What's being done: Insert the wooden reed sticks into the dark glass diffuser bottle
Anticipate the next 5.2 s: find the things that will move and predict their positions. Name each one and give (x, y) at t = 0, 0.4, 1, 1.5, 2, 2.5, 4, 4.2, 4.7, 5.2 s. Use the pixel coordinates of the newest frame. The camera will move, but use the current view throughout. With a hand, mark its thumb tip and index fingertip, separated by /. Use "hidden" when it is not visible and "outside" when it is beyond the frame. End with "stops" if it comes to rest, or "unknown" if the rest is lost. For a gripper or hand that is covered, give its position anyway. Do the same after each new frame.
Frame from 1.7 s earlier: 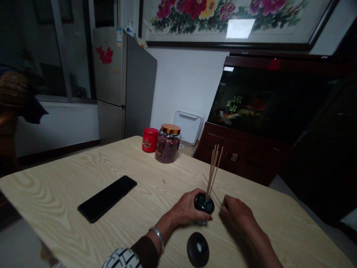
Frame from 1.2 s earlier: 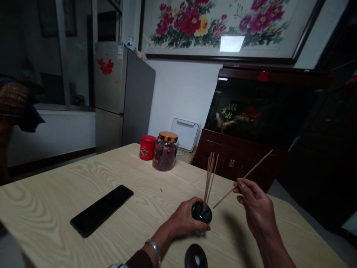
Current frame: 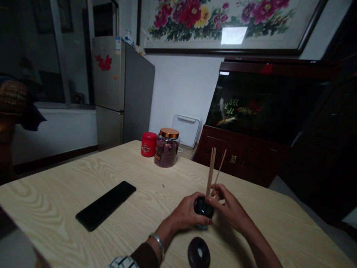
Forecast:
dark glass diffuser bottle: (204, 210) (203, 206) (209, 187) (215, 190) (215, 190) (215, 190) (204, 207) (204, 210) stops
bunch of wooden reed sticks: (211, 173) (211, 173) (211, 173) (211, 173) (211, 173) (211, 173) (217, 173) (222, 170) (241, 229) (240, 238)
wooden reed stick: (218, 174) (223, 160) (223, 160) (223, 160) (223, 160) (223, 160) (226, 174) (231, 170) hidden hidden
left hand: (212, 226)/(208, 199) (208, 234)/(200, 187) (206, 217)/(201, 191) (197, 206)/(202, 204) (222, 154)/(215, 120) (208, 171)/(207, 138) (209, 223)/(204, 188) (212, 226)/(210, 199) stops
right hand: (209, 199)/(209, 191) (204, 213)/(201, 197) (212, 188)/(217, 181) (222, 210)/(219, 200) (346, 177)/(325, 124) (319, 196)/(298, 146) (204, 197)/(204, 191) (217, 179)/(211, 186) (249, 240)/(249, 240) outside/(188, 243)

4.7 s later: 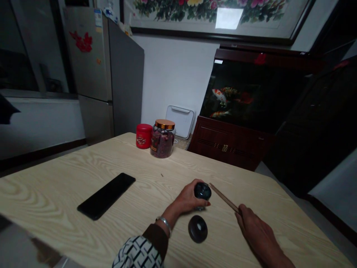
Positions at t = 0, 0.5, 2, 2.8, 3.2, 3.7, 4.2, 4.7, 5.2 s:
dark glass diffuser bottle: (202, 194) (202, 195) (202, 195) (202, 194) (201, 193) (201, 193) (206, 200) stops
round dark bottle cap: (197, 229) (196, 230) (206, 184) (205, 184) (205, 184) (206, 184) (211, 185) stops
bunch of wooden reed sticks: (233, 206) (244, 215) stops
left hand: (210, 206)/(205, 185) (210, 207)/(206, 186) (210, 208)/(205, 185) (209, 208)/(206, 184) (209, 206)/(207, 185) (209, 205)/(208, 186) (194, 194)/(185, 194) (201, 127)/(198, 154) (199, 134)/(195, 158)
right hand: (239, 214)/(239, 214) (202, 252)/(189, 221) (214, 182)/(218, 170) (213, 184)/(216, 172) (203, 187)/(204, 176) (203, 187)/(205, 175) (234, 188)/(233, 206) (277, 138)/(264, 168) (265, 146)/(257, 173)

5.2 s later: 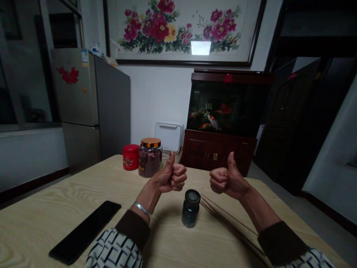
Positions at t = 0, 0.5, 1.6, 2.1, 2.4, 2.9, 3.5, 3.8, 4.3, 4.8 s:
round dark bottle cap: (192, 197) (191, 196) (187, 196) (186, 195) (203, 199) (202, 232) (196, 228) stops
wooden reed stick: hidden hidden hidden hidden hidden hidden hidden (227, 218) (231, 197) (215, 171)
left hand: (174, 151)/(174, 173) (192, 215)/(188, 194) (197, 219)/(195, 200) (197, 219)/(195, 201) (198, 218)/(194, 201) (199, 217)/(193, 200) (199, 222)/(192, 202) stops
right hand: (230, 153)/(227, 179) (187, 197)/(194, 191) (187, 206)/(187, 187) (188, 203)/(187, 193) (202, 201)/(206, 189) (201, 245)/(204, 228) (228, 221)/(226, 224) (229, 220)/(228, 224) (229, 196)/(230, 193) (213, 173)/(215, 171)

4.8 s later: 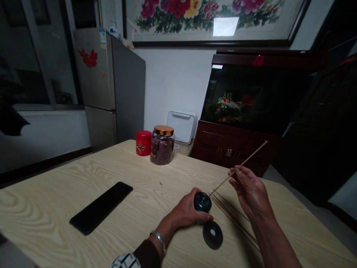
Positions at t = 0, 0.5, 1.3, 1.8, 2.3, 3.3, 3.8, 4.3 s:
wooden reed stick: (238, 168) (231, 166) (215, 169) stops
wooden reed stick: hidden hidden hidden (236, 210) (234, 195) (237, 167) (219, 173) (219, 173)
left hand: (212, 220)/(204, 198) (213, 220)/(204, 197) (212, 220)/(205, 198) (211, 221)/(206, 201) (208, 213)/(204, 198) (211, 222)/(205, 199) stops
right hand: (236, 170)/(237, 168) (224, 173)/(224, 173) (225, 186)/(222, 186) (244, 209)/(239, 209) (241, 199)/(239, 200) (235, 170)/(234, 169) (215, 179)/(215, 183) (211, 185)/(211, 186)

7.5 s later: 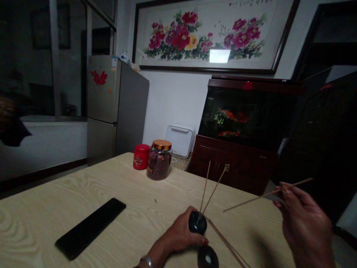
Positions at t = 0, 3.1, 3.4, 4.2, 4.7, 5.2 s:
wooden reed stick: (269, 194) (214, 194) stops
wooden reed stick: hidden hidden hidden (235, 193) (218, 194) (215, 195)

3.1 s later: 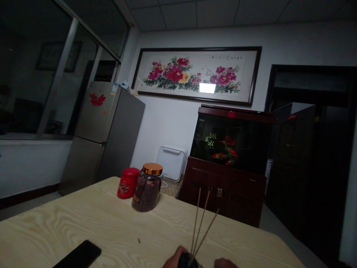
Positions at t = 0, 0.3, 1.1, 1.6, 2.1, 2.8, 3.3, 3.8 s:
wooden reed stick: hidden hidden (226, 225) (208, 228) stops
wooden reed stick: hidden hidden hidden hidden hidden outside outside (225, 219)

